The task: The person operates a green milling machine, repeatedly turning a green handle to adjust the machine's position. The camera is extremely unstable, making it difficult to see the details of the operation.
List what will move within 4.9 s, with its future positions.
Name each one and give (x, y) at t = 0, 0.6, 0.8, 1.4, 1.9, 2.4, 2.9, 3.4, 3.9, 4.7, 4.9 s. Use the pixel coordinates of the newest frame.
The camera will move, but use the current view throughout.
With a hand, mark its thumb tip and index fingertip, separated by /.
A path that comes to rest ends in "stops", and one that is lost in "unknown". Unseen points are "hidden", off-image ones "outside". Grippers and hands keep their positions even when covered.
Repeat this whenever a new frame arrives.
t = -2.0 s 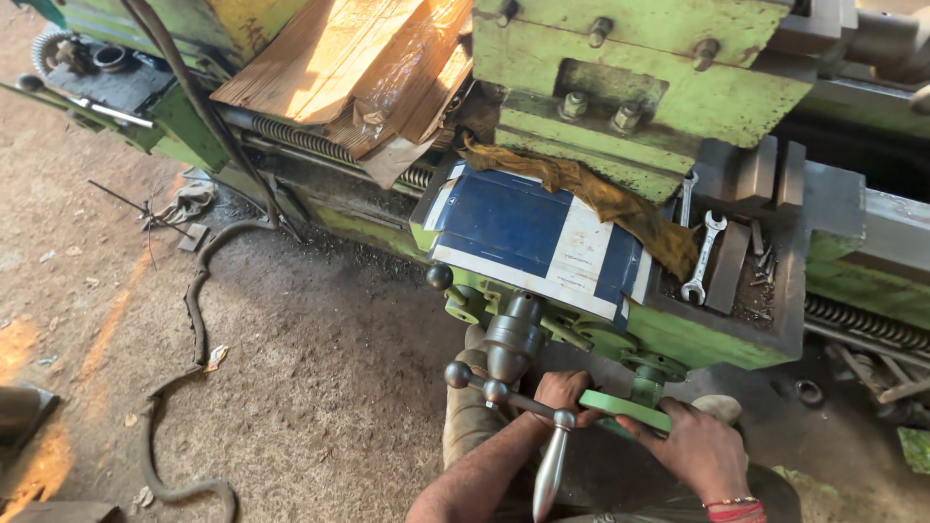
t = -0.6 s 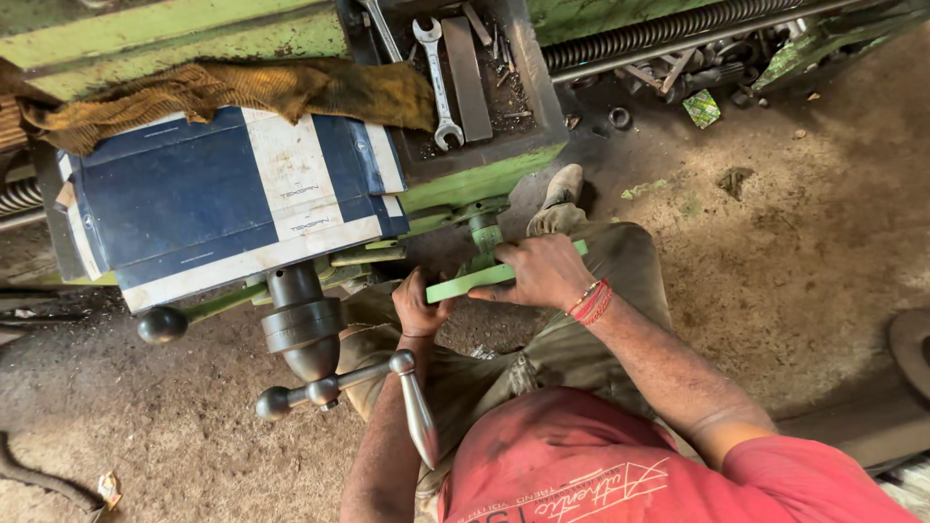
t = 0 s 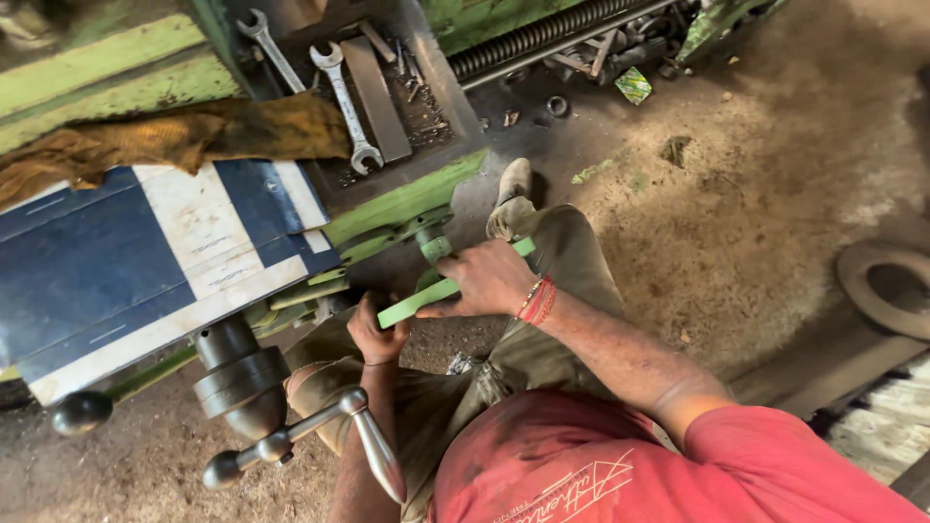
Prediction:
left hand: (397, 297)/(383, 300) (402, 293)/(391, 299) (402, 293)/(391, 298) (408, 295)/(388, 286) (398, 293)/(380, 293) (395, 295)/(374, 288) (388, 293)/(370, 287) (386, 294)/(364, 286) (433, 317)/(395, 294) (434, 298)/(417, 279) (438, 305)/(421, 276)
right hand: (426, 319)/(455, 275) (429, 317)/(459, 273) (429, 315)/(459, 274) (425, 309)/(453, 265) (415, 315)/(447, 274) (426, 293)/(439, 282) (462, 275)/(461, 264) (476, 297)/(482, 269) (470, 279)/(482, 264) (485, 280)/(484, 256) (490, 271)/(483, 241)

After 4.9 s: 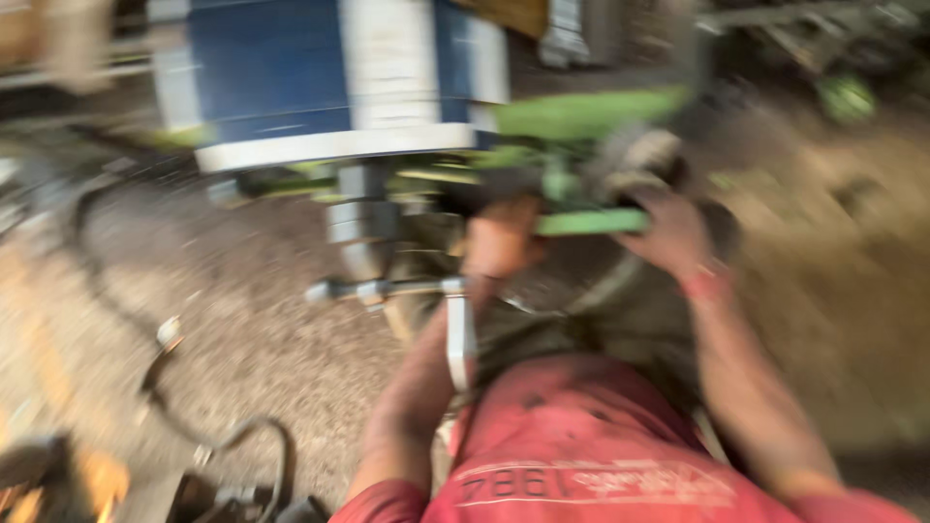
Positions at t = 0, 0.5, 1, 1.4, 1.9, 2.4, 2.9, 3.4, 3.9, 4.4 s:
green handwheel: (581, 222) (572, 201) (574, 202) (574, 210) (568, 216) (568, 227) (567, 228) (574, 238) (573, 244) (596, 238)
left hand: (542, 241)/(539, 205) (561, 212)/(552, 178) (553, 215)/(541, 188) (547, 221)/(534, 192) (542, 228)/(530, 200) (533, 231)/(522, 209) (531, 233)/(519, 211) (537, 240)/(523, 223) (531, 245)/(520, 229) (530, 238)/(517, 227)
right hand: (611, 229)/(618, 195) (580, 201)/(590, 176) (596, 215)/(620, 180) (586, 225)/(611, 194) (577, 231)/(599, 198) (563, 246)/(599, 210) (558, 247)/(598, 212) (560, 264)/(594, 218) (556, 271)/(588, 229) (557, 268)/(589, 225)

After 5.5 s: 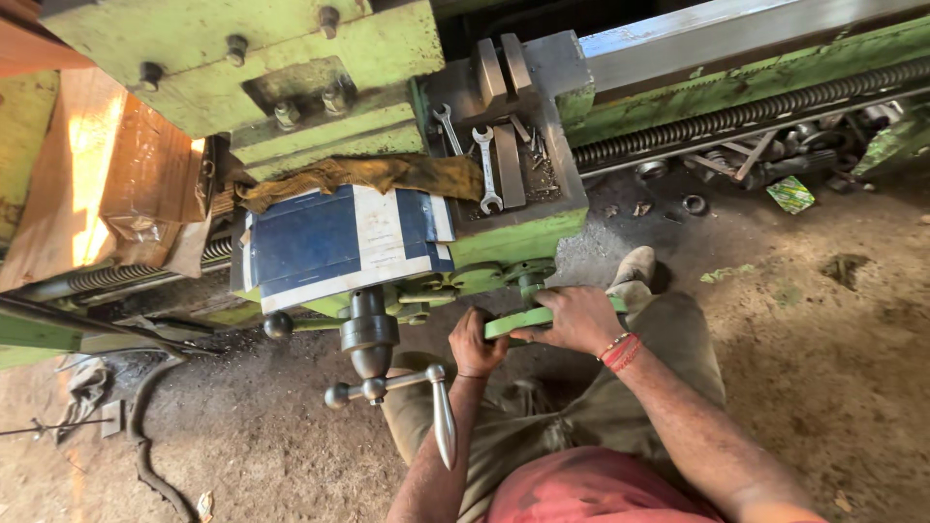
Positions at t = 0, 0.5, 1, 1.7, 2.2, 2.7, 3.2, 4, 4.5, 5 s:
right hand: (514, 337)/(539, 299) (510, 336)/(536, 302) (511, 337)/(540, 304) (500, 339)/(525, 300) (502, 337)/(528, 301) (501, 329)/(519, 293) (496, 330)/(519, 296) (489, 337)/(515, 302) (530, 329)/(552, 290) (522, 330)/(550, 288)

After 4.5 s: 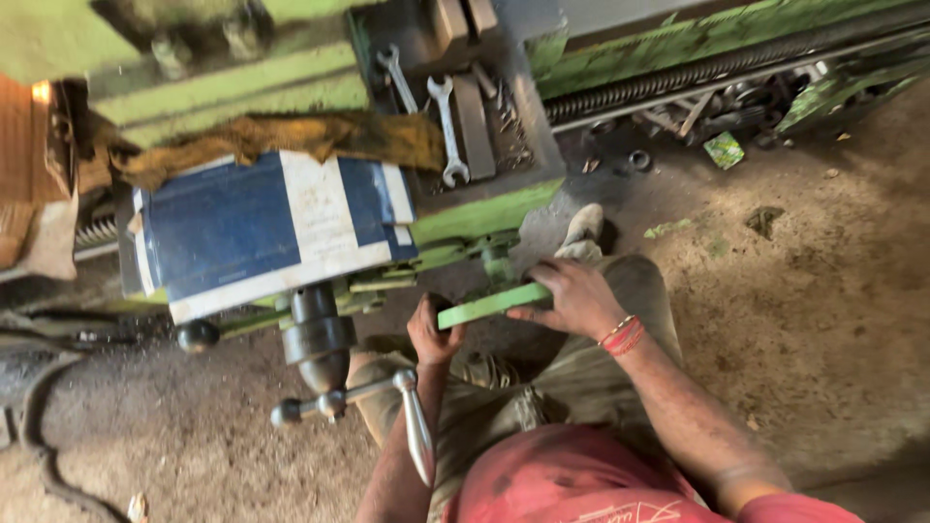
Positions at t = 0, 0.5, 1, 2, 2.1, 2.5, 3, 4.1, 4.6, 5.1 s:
right hand: (511, 317)/(531, 271) (503, 318)/(528, 268) (498, 320)/(526, 271) (538, 155)/(540, 145) (529, 130)/(523, 119) (524, 128)/(521, 117) (539, 182)/(535, 174) (485, 320)/(515, 285) stops

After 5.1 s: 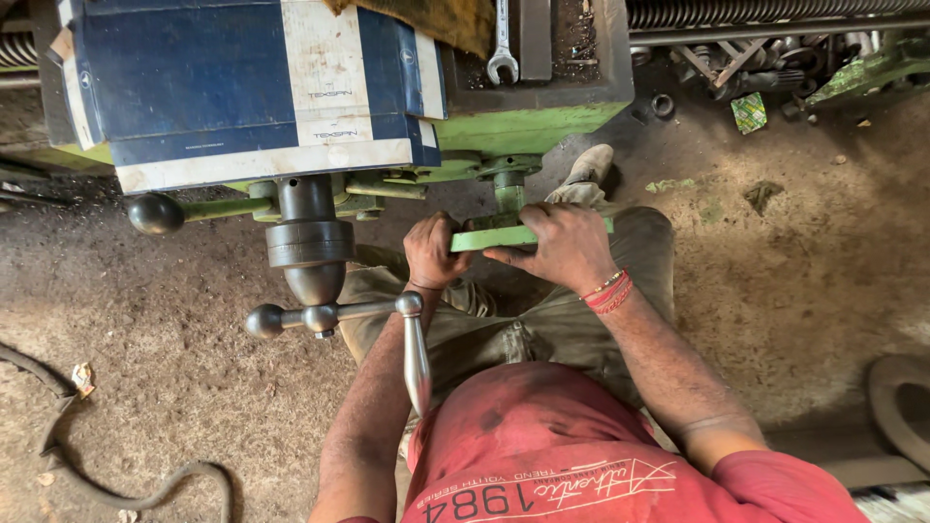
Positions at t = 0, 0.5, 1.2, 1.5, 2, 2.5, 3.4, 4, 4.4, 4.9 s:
left hand: (471, 228)/(453, 234) (473, 234)/(453, 222) (469, 235)/(450, 224) (465, 236)/(444, 231) (462, 229)/(445, 235) (469, 234)/(449, 222) (463, 237)/(448, 220) (476, 249)/(467, 230) (487, 248)/(463, 232) (484, 238)/(467, 229)
right hand: (490, 255)/(531, 224) (490, 247)/(528, 214) (486, 247)/(523, 217) (480, 254)/(518, 221) (478, 258)/(517, 226) (482, 247)/(518, 215) (478, 250)/(511, 214) (469, 269)/(502, 238) (483, 266)/(507, 228) (528, 259)/(555, 213)

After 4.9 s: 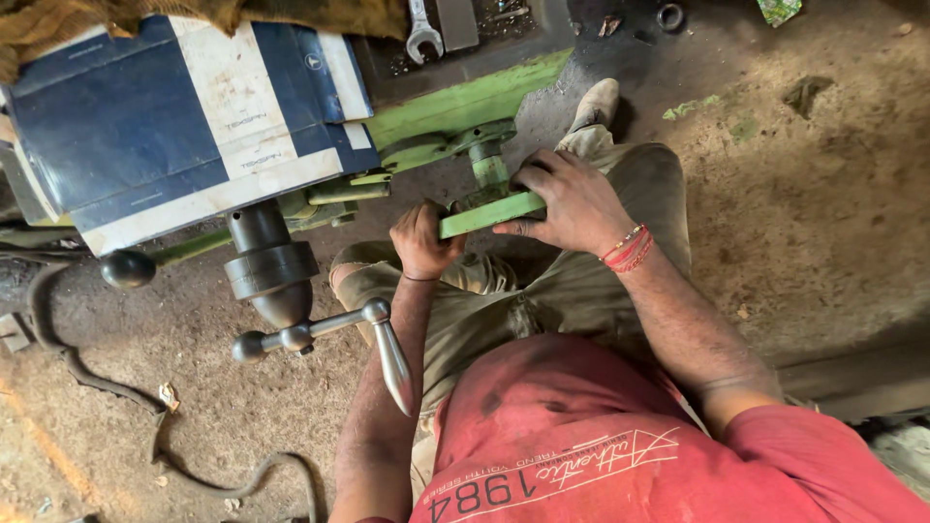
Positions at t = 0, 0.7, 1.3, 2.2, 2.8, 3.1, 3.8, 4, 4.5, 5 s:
left hand: (461, 218)/(441, 213) (454, 219)/(438, 217) (449, 211)/(434, 220) (443, 212)/(429, 225) stops
right hand: (500, 235)/(523, 180) (494, 236)/(519, 182) (489, 239)/(513, 185) (483, 243)/(506, 189) (480, 244)/(505, 192) (479, 244)/(504, 190) (476, 245)/(500, 194) stops

